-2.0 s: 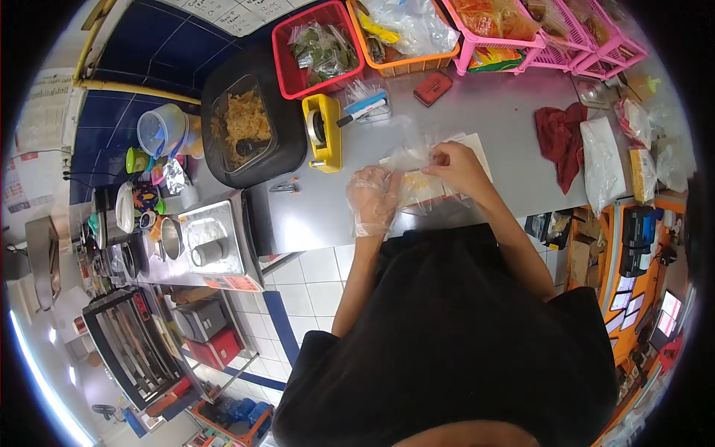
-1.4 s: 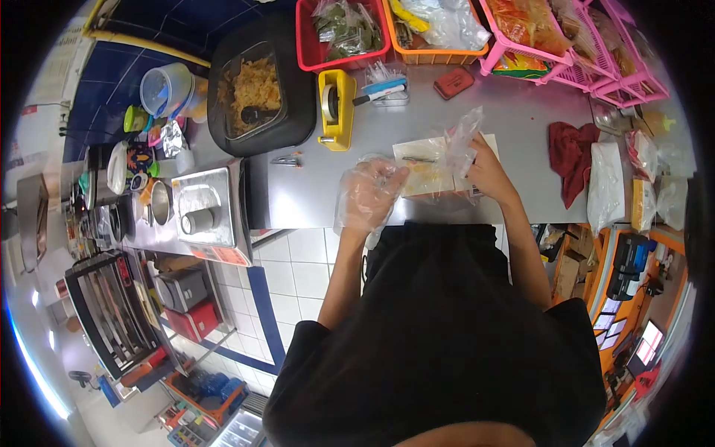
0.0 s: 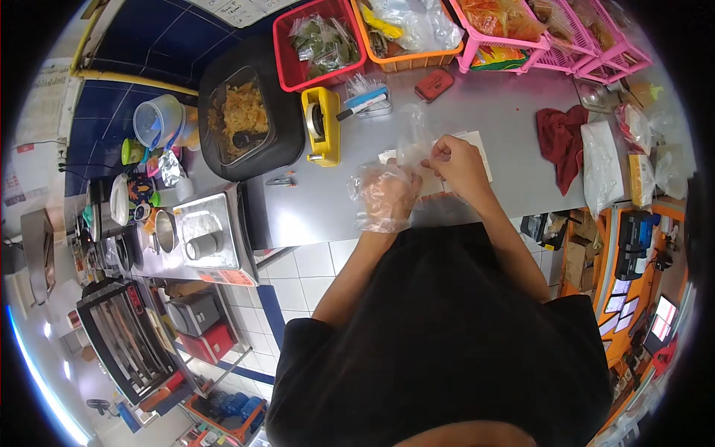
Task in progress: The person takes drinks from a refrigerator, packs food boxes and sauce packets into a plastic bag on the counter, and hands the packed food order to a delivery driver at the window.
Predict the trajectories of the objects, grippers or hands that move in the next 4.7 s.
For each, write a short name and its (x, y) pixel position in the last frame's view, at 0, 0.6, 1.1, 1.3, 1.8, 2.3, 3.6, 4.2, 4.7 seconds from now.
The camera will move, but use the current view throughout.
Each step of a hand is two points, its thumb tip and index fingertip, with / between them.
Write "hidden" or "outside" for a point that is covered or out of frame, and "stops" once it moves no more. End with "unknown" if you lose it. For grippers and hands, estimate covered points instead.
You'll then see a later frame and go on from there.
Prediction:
clear plastic bag with food boxes: (433, 179) (435, 176) (436, 176) (439, 176) (442, 177) (439, 179) (437, 175) (446, 164) (455, 175)
left hand: (416, 176)/(405, 174) (423, 176)/(423, 170) (422, 168)/(421, 158) (419, 163)/(418, 156) (421, 164)/(415, 157) (423, 164)/(416, 159) (422, 173)/(425, 163) (424, 173)/(421, 164) (423, 178)/(425, 156)
right hand: (426, 162)/(434, 156) (435, 155)/(429, 154) (430, 161)/(424, 155) (430, 164)/(427, 160) (432, 159)/(427, 153) (432, 159)/(425, 155) (431, 162)/(433, 162) (428, 168)/(433, 162) (482, 184)/(481, 178)

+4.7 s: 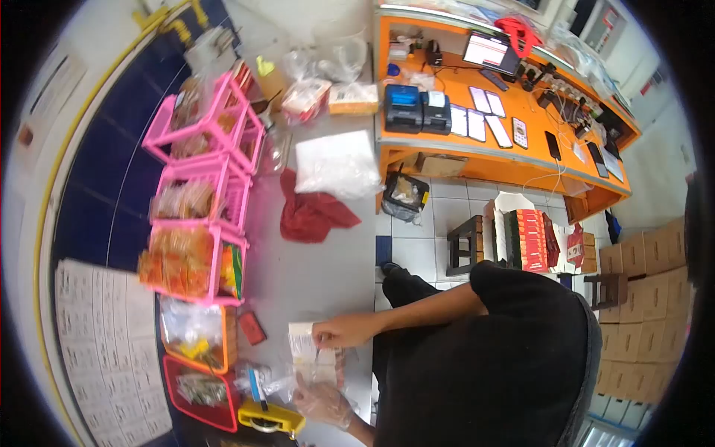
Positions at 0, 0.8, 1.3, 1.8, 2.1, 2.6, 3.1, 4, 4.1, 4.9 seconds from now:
clear plastic bag with food boxes: (316, 362) (371, 273) (404, 256) (414, 242) (418, 234) (406, 214) (443, 106) (429, 88) (422, 85) (431, 56)
left hand: (316, 382)/(299, 378) (384, 246)/(364, 233) (388, 223)/(369, 214) (392, 209)/(374, 204) (395, 203)/(378, 199) (408, 209)/(392, 209) (435, 126)/(427, 112) (409, 80)/(408, 71) (401, 76)/(399, 70) (407, 44)/(408, 42)
right hand: (324, 347)/(321, 342) (473, 68)/(476, 51) (476, 78)/(479, 61) (475, 77)/(479, 59) (477, 78)/(482, 61) (446, 106)/(440, 97) (469, 95)/(450, 73) (453, 86)/(446, 71) (445, 84)/(440, 70) (427, 37)/(417, 24)

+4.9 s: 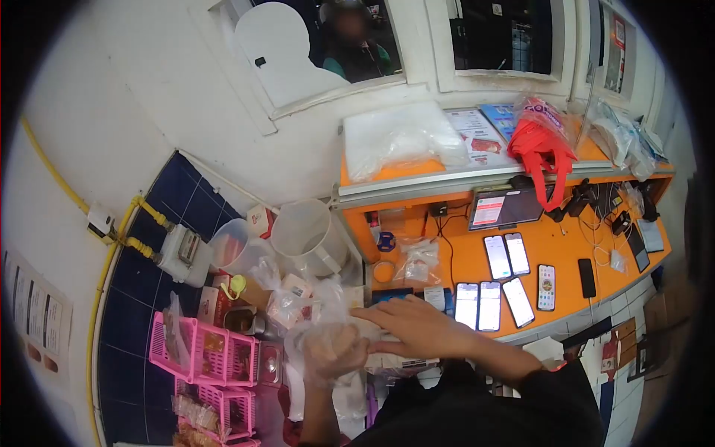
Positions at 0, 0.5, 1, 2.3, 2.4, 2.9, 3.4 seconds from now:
clear plastic bag with food boxes: (391, 349) (481, 228) (407, 95) (392, 106) (392, 106) (392, 106) hidden
left hand: (354, 339)/(350, 348) (439, 189)/(443, 165) (383, 333)/(366, 325) (354, 382)/(344, 368) (386, 384)/(380, 366) (456, 439)/(458, 426) outside
right hand: (374, 345)/(364, 306) (460, 181)/(454, 170) (392, 50)/(393, 46) (390, 176)/(396, 151) (403, 279)/(404, 261) outside unknown

